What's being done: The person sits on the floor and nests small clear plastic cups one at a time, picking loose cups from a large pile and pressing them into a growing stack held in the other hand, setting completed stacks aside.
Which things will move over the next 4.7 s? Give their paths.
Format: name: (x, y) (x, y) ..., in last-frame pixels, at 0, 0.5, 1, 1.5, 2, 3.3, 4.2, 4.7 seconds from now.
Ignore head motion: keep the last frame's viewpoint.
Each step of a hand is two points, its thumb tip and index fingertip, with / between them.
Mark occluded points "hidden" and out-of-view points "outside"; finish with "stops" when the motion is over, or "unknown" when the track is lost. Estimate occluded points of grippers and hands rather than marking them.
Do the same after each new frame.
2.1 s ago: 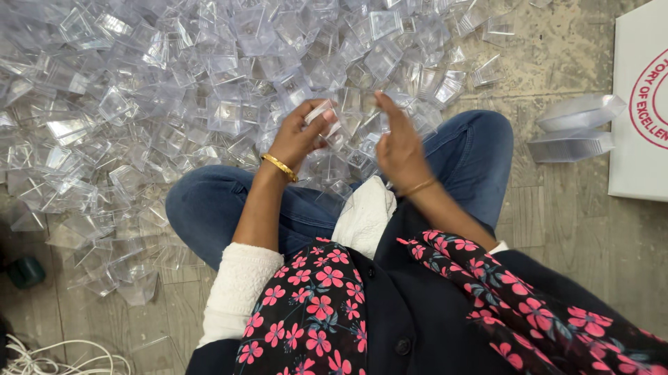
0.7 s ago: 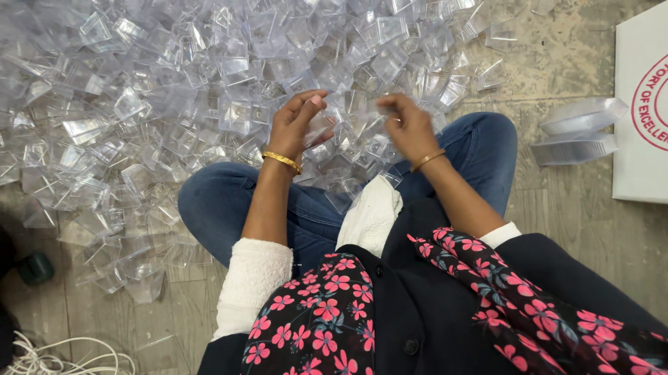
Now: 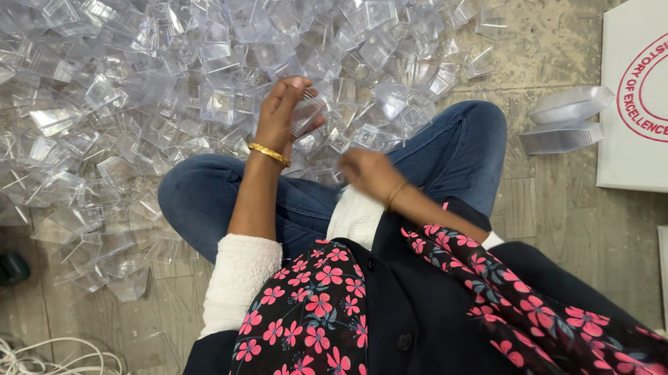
stack of clear plastic cups: (308, 112) (330, 147) (328, 123) (328, 124) (332, 119) (335, 117) (312, 128) (308, 129)
clear plastic cup: hidden hidden hidden hidden hidden (356, 102) (454, 103) hidden
left hand: (296, 85)/(306, 85) (332, 116)/(329, 91) (324, 102)/(334, 97) (331, 105)/(334, 87) (332, 108)/(328, 90) (336, 114)/(327, 123) (323, 104)/(320, 105) (311, 100)/(311, 96)
right hand: (343, 170)/(339, 161) (324, 131)/(321, 66) (356, 124)/(345, 106) (357, 121)/(350, 104) (363, 113)/(354, 102) (379, 102)/(374, 95) (442, 114)/(468, 86) (411, 149)/(413, 128)

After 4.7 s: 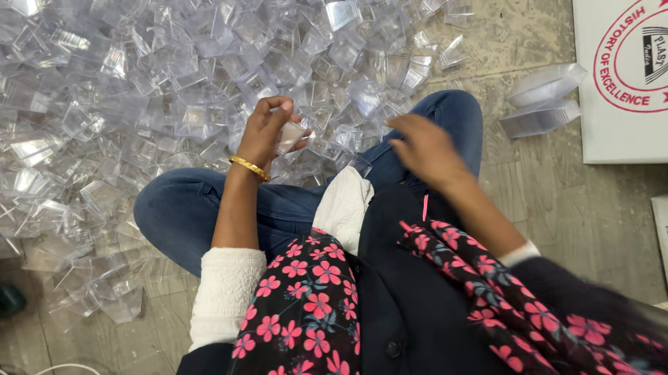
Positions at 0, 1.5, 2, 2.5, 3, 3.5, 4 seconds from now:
stack of clear plastic cups: (289, 135) (333, 159) (307, 121) (313, 123) (316, 131) (328, 138) (331, 149)
left hand: (289, 106)/(289, 103) (346, 142)/(341, 136) (304, 92)/(310, 92) (316, 99)/(315, 100) (323, 109)/(322, 108) (329, 116)/(334, 112) (333, 125)/(333, 100)
right hand: (395, 145)/(393, 124) (380, 120)/(374, 113) (380, 120)/(385, 92) (363, 131)/(374, 78) (379, 130)/(395, 59) (377, 69)/(376, 55) (359, 108)/(356, 115)

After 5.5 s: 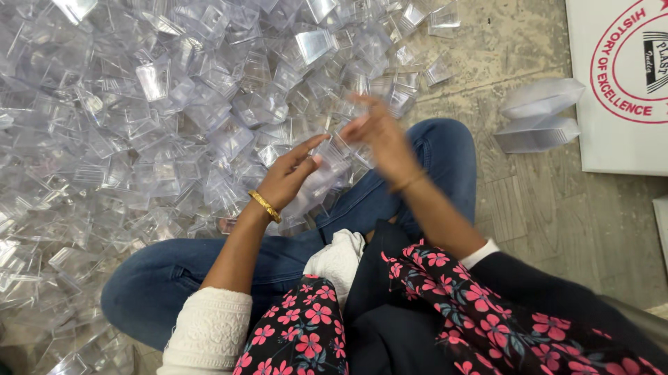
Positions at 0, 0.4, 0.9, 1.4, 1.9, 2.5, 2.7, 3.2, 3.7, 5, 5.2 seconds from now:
stack of clear plastic cups: (322, 175) (309, 169) (309, 171) (313, 172) (310, 178) (310, 181) (312, 175) (266, 141) (262, 153) (263, 146) (257, 143)
left hand: (318, 161)/(326, 137) (312, 152)/(312, 128) (311, 152)/(309, 128) (312, 146)/(314, 129) (312, 149)/(314, 138) (310, 148)/(307, 126) (312, 147)/(315, 122) (233, 117)/(234, 89) (228, 125)/(238, 101) (233, 120)/(228, 94) (240, 127)/(226, 107)
right hand: (366, 118)/(356, 101) (434, 73)/(425, 65) (420, 71)/(422, 58) (369, 110)/(376, 100) (380, 97)/(379, 96) (346, 140)/(343, 139) (338, 138)/(330, 142) (301, 188)/(307, 143) (300, 198)/(299, 155) (302, 185)/(312, 134) (301, 183)/(305, 133)

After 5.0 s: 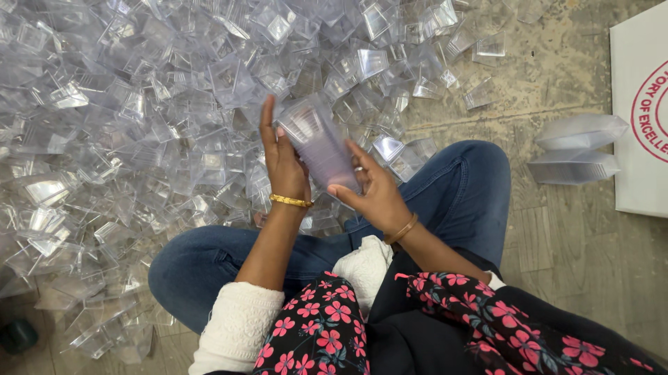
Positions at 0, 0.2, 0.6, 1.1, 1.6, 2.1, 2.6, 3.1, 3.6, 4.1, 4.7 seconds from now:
stack of clear plastic cups: (318, 146) (314, 143) (312, 153) (368, 137) (551, 144) stops
stack of clear plastic cups: hidden hidden hidden hidden hidden (243, 87) (280, 149) (289, 146) (296, 152) (306, 162) (301, 156)
left hand: (278, 122)/(275, 97) (283, 129)/(270, 109) (268, 127)/(297, 106) (335, 136)/(330, 103) (302, 121)/(298, 94) (256, 103)/(246, 71) (295, 157)/(272, 134) (307, 137)/(294, 133) (311, 143)/(299, 131) (309, 147)/(299, 131) (305, 145)/(294, 129)
right hand: (333, 191)/(347, 144) (333, 188)/(345, 141) (353, 171)/(348, 149) (375, 168)/(385, 95) (522, 130)/(521, 128) (382, 164)/(381, 139) (388, 153)/(385, 135) (392, 148)/(395, 118) (364, 155)/(358, 120) (326, 160)/(314, 146) (333, 146)/(322, 140)

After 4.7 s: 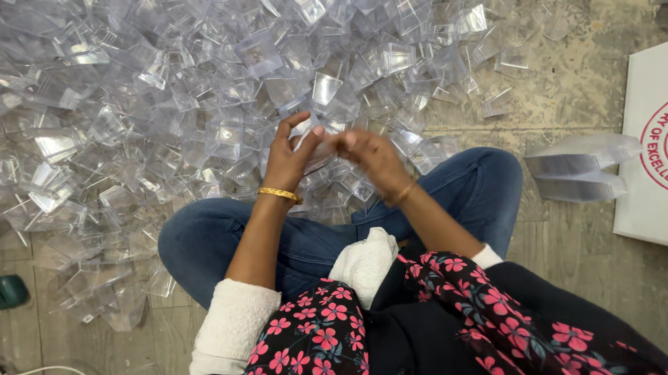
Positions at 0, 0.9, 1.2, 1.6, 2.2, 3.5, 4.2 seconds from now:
stack of clear plastic cups: (313, 144) (316, 150) (313, 151) (314, 153) (343, 169) (345, 155) (341, 154)
left hand: (320, 133)/(309, 117) (324, 130)/(321, 134) (319, 130)/(315, 131) (322, 131)/(316, 132) (347, 147)/(355, 133) (345, 147)/(346, 127) (340, 142)/(344, 121)
right hand: (347, 137)/(336, 131) (395, 130)/(386, 123) (391, 135)/(392, 125) (358, 133)/(360, 123) (377, 148)/(372, 140) (417, 121)/(426, 113) (388, 108)/(381, 95)

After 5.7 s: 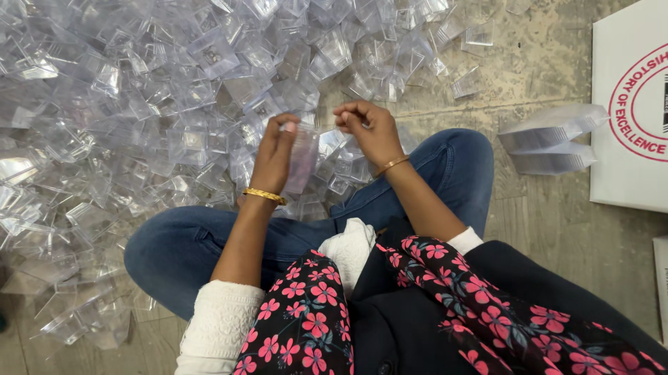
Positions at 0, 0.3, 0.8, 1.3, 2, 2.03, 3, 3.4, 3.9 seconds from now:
stack of clear plastic cups: (301, 158) (271, 148) (307, 179) (314, 165) (312, 162) (309, 162) (321, 173) (318, 162) (318, 160)
clear plastic cup: hidden (375, 128) (375, 128) (375, 128) (375, 128) (375, 128) (375, 128) (370, 120) (358, 132)
left hand: (292, 124)/(298, 122) (248, 113)/(257, 115) (319, 157)/(317, 131) (312, 137)/(309, 136) (307, 131)/(308, 115) (307, 130)/(308, 116) (330, 148)/(324, 131) (316, 134)/(307, 121) (313, 131)/(311, 124)
right hand: (342, 120)/(335, 116) (317, 162)/(314, 128) (347, 158)/(327, 131) (404, 124)/(403, 117) (355, 168)/(350, 136) (357, 170)/(351, 139) (357, 146)/(353, 141) (371, 122)/(375, 110) (369, 136)/(367, 118)

